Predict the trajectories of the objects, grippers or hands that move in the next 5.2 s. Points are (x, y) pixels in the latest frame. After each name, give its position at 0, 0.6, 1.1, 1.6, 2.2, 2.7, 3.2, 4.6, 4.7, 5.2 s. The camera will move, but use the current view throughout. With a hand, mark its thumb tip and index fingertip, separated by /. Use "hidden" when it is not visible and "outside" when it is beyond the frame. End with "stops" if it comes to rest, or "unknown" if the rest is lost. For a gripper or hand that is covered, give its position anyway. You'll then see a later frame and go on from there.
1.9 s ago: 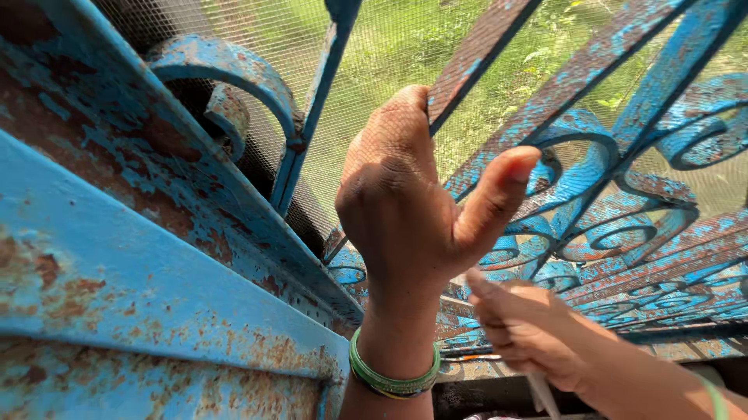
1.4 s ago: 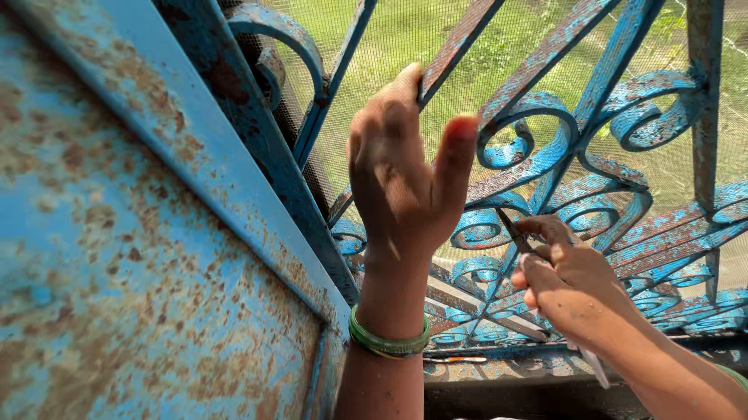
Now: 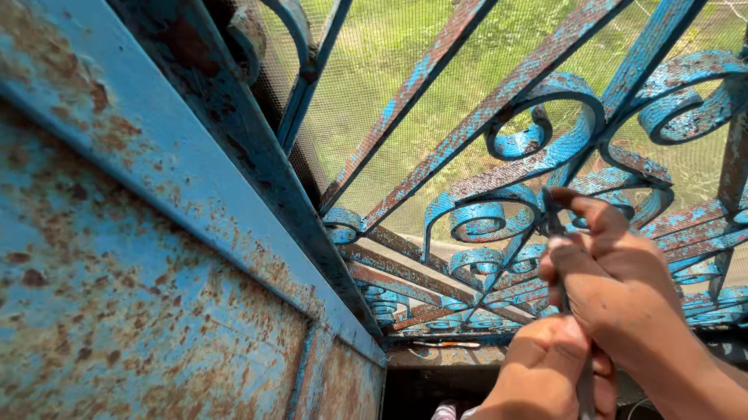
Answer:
thin metal scraping tool: (567, 297) (536, 288) (518, 289) (440, 304) (357, 334) (358, 324) (365, 319) (360, 300) (359, 308) (348, 330)
left hand: (570, 324)/(588, 349) (553, 303)/(585, 326) (525, 306)/(552, 320) (454, 330)/(485, 339) (364, 319)/(359, 358) (363, 324)/(368, 360) (368, 326)/(367, 361) (351, 298)/(360, 338) (359, 315)/(371, 357) (348, 354)/(374, 366)
right hand: (555, 248)/(557, 208) (516, 235)/(522, 209) (489, 237)/(501, 228) (426, 298)/(419, 253) (322, 291)/(353, 265) (346, 287)/(361, 245) (358, 288)/(377, 258) (345, 268)/(343, 269) (344, 282)/(343, 277) (346, 283)/(333, 287)

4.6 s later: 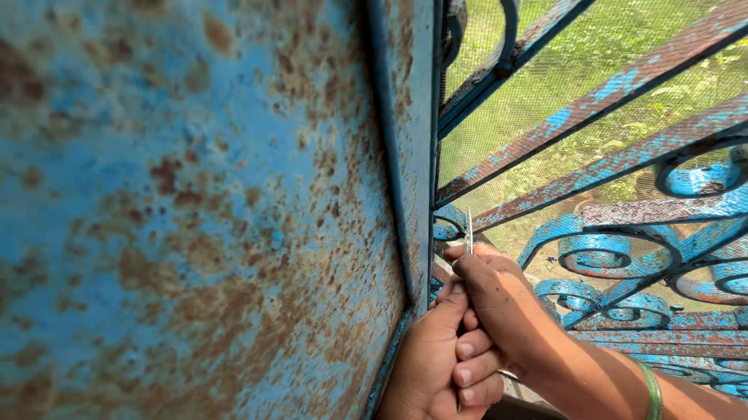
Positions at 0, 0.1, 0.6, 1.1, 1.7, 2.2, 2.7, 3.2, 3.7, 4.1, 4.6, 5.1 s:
thin metal scraping tool: (465, 292) (463, 299) (448, 317) (444, 302) (455, 305) (446, 298) (482, 254) (592, 282) hidden hidden hidden hidden
left hand: (456, 288)/(462, 327) (459, 306)/(467, 348) (445, 340)/(469, 358) (445, 343)/(438, 338) (463, 362)/(466, 357) (470, 356)/(461, 343) (480, 314)/(466, 305) (588, 390)/(526, 315) (587, 200)/(527, 176) (603, 172)/(560, 162) (602, 179)/(563, 174) (637, 173)/(509, 115)
right hand: (459, 258)/(448, 258) (457, 270)/(447, 266) (458, 272)/(435, 274) (449, 262)/(429, 279) (457, 270)/(439, 293) (446, 264)/(432, 280) (492, 237)/(488, 196) (569, 270)/(551, 202) (695, 47)/(649, 28) (712, 44)/(676, 23) (744, 36)/(638, 44) (646, 91)/(688, 55)

